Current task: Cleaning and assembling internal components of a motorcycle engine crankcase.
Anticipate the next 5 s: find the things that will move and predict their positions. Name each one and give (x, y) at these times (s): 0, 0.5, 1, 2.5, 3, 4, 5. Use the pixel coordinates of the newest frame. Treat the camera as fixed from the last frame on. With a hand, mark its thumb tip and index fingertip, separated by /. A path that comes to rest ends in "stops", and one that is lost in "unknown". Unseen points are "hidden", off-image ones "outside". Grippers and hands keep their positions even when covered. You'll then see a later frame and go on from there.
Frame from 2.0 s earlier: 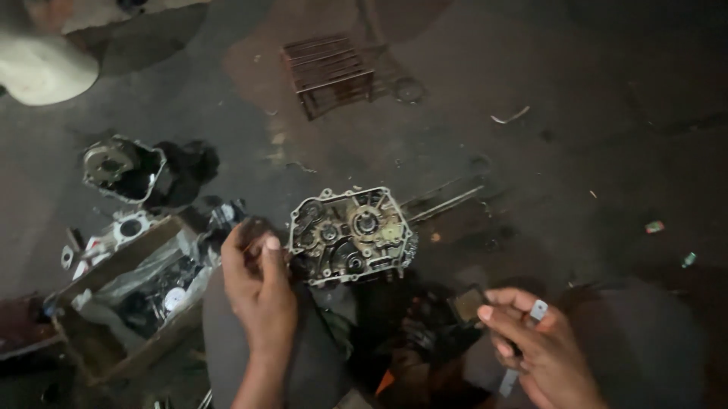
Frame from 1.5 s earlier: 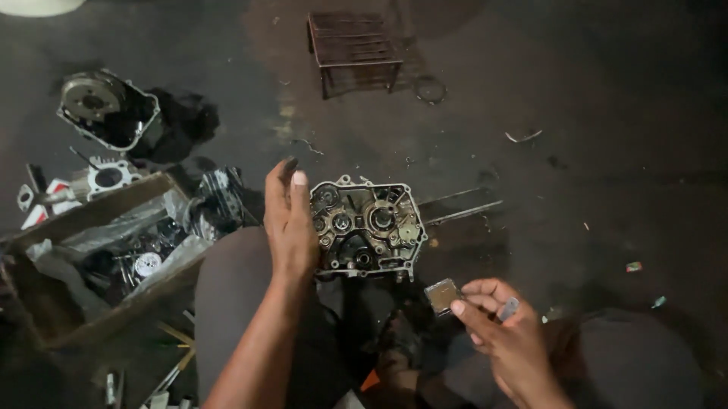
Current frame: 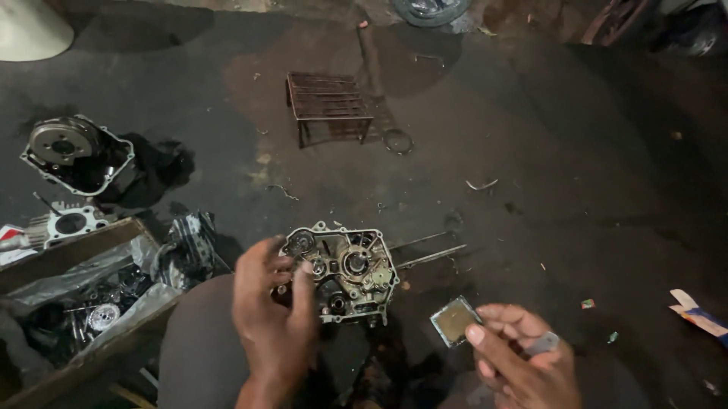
small square mesh oil filter screen: (456, 322) (401, 312) (355, 307) hidden hidden hidden hidden
thin flat metal blade: (539, 347) hidden hidden hidden (291, 370) hidden hidden
dark green cloth rag: hidden hidden hidden hidden hidden outside (434, 290)
left hand: (309, 266)/(284, 239) (279, 253)/(256, 234) (231, 250)/(242, 224) (290, 235)/(290, 218) (313, 234)/(312, 212) (232, 233)/(260, 212) (259, 259)/(289, 268)
right hand: (476, 333)/(479, 314) (414, 313)/(413, 298) (366, 310)/(356, 305) (338, 408)/(339, 394) (317, 367)/(306, 343) (380, 408)/outside (438, 246)/(430, 257)

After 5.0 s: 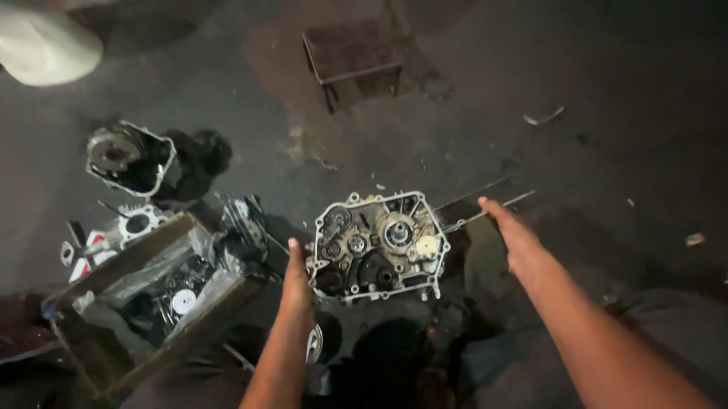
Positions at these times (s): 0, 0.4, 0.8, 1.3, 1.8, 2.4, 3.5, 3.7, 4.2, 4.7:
open metal engine crankcase with long studs: (377, 247) (384, 249) (386, 235) (395, 236) (391, 243) (418, 243) (430, 226) (433, 224) (394, 231) (402, 248)
dark green cloth rag: (483, 250) (486, 250) (503, 233) (501, 236) (492, 234) (510, 221) (515, 239) (518, 228) (481, 255) (486, 256)
left hand: (293, 243)/(327, 247) (293, 243)/(312, 254) (295, 235)/(318, 241) (305, 239)/(321, 246) (306, 251)/(319, 264) (335, 256)/(342, 264) (359, 209)/(345, 223) (363, 216)/(340, 230) (323, 209)/(310, 230) (326, 249)/(313, 264)
right hand: (482, 201)/(475, 214) (487, 202)/(482, 210) (508, 177)/(502, 184) (515, 176)/(509, 183) (503, 173)/(496, 178) (522, 164)/(515, 168) (518, 202)/(512, 208) (517, 194)/(511, 197) (486, 214)/(479, 218) (475, 212)/(465, 223)

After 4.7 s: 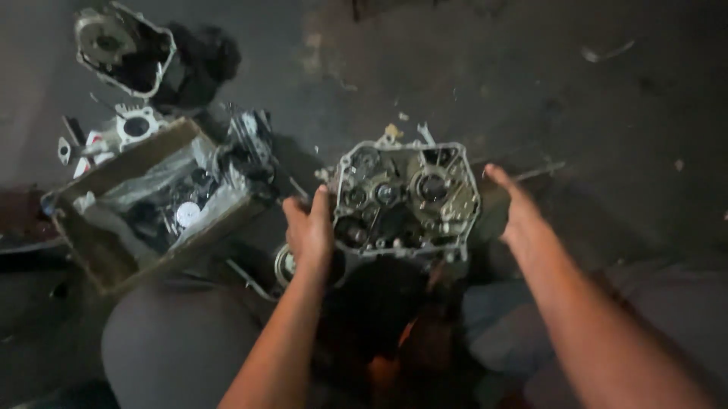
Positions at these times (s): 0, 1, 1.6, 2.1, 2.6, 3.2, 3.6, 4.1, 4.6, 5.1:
open metal engine crankcase with long studs: (404, 199) (319, 220) (336, 218) (331, 202) (318, 193) (305, 218) stops
dark green cloth rag: (491, 216) (414, 219) (421, 219) (461, 232) (571, 312) (426, 321) (424, 258) (475, 251) (477, 313) (444, 293)
left hand: (321, 191)/(306, 206) (229, 227)/(243, 237) (238, 238)/(231, 255) (235, 230)/(221, 245) (233, 219)/(219, 229) (359, 353)/(356, 312) (405, 337)/(440, 304) (403, 276)/(507, 334) (339, 287)/(456, 267) (477, 358)/(475, 308)
right hand: (488, 167)/(475, 178) (409, 167)/(407, 189) (404, 166)/(393, 187) (468, 184)/(447, 195) (629, 262)/(604, 219) (460, 349)/(445, 315) (445, 241)/(434, 219) (510, 252)/(505, 233) (448, 249)/(447, 218) (429, 237)/(416, 223)

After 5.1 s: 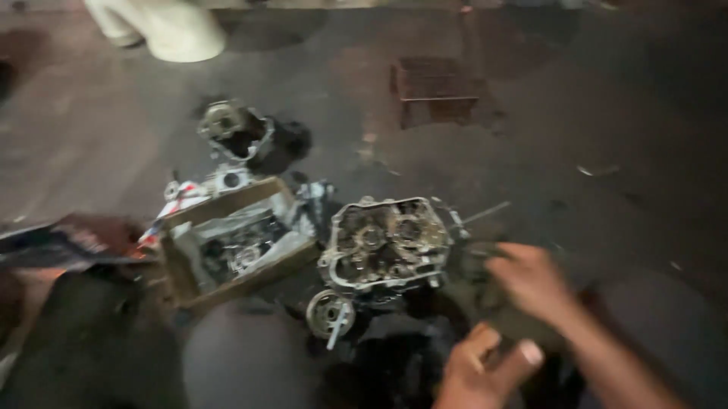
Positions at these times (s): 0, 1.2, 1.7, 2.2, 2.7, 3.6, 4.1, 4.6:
dark green cloth rag: (500, 307) (468, 330) (472, 349) (486, 347) (470, 336) (535, 313) (498, 317) (515, 313)
left hand: (526, 346)/(526, 320) (340, 280)/(328, 268) (340, 271)/(338, 269) (396, 353)/(384, 342) (469, 346)/(461, 322) (538, 388)/(545, 358) (501, 329)/(505, 319) (525, 348)/(530, 343)
right hand: (491, 264)/(480, 254) (496, 334)/(472, 310) (487, 313)/(470, 305) (510, 327)/(495, 302) (506, 333)/(498, 299) (532, 258)/(523, 245) (477, 252)/(471, 222) (496, 264)/(485, 238)

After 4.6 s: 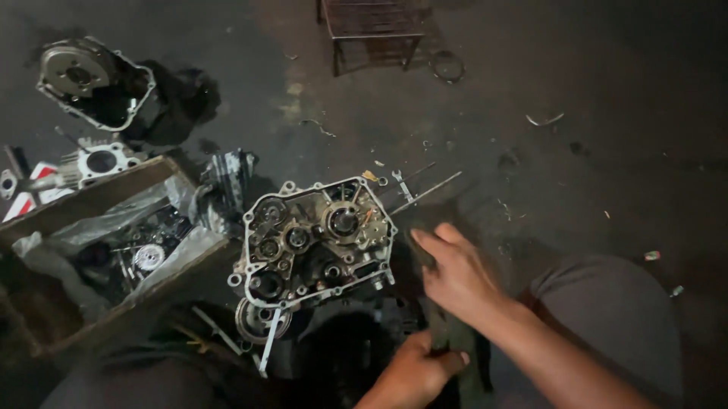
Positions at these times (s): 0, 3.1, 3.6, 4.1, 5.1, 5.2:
dark green cloth rag: (453, 324) (289, 380) (330, 345) (437, 264) (336, 239) (338, 232)
right hand: (430, 268)/(416, 237) (276, 340)/(251, 298) (300, 316)/(273, 280) (341, 238)/(354, 231) (261, 231)/(255, 213) (262, 218)/(260, 199)

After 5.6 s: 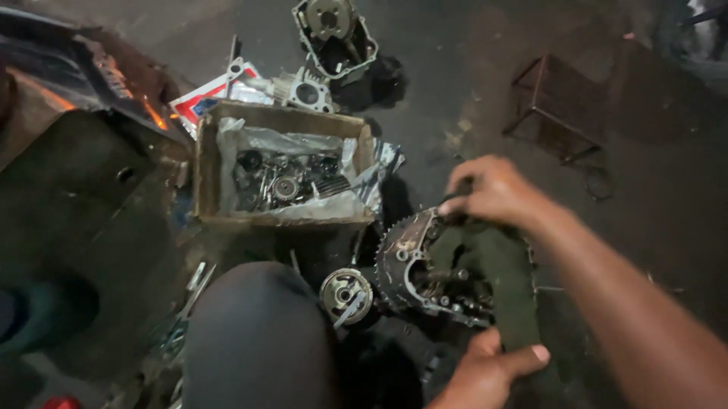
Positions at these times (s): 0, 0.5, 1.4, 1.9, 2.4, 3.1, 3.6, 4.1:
dark green cloth rag: (503, 278) (502, 273) (532, 277) (533, 285) (694, 367) outside outside outside
left hand: (543, 357)/(548, 334) (541, 357)/(547, 331) (531, 347)/(533, 326) (529, 350)/(524, 326) outside outside outside/(559, 405) outside
right hand: (444, 212)/(453, 194) (458, 210)/(465, 195) (518, 230)/(533, 226) (535, 226)/(544, 228) (686, 261)/(682, 254) (559, 324)/(565, 330) outside/(512, 394) outside

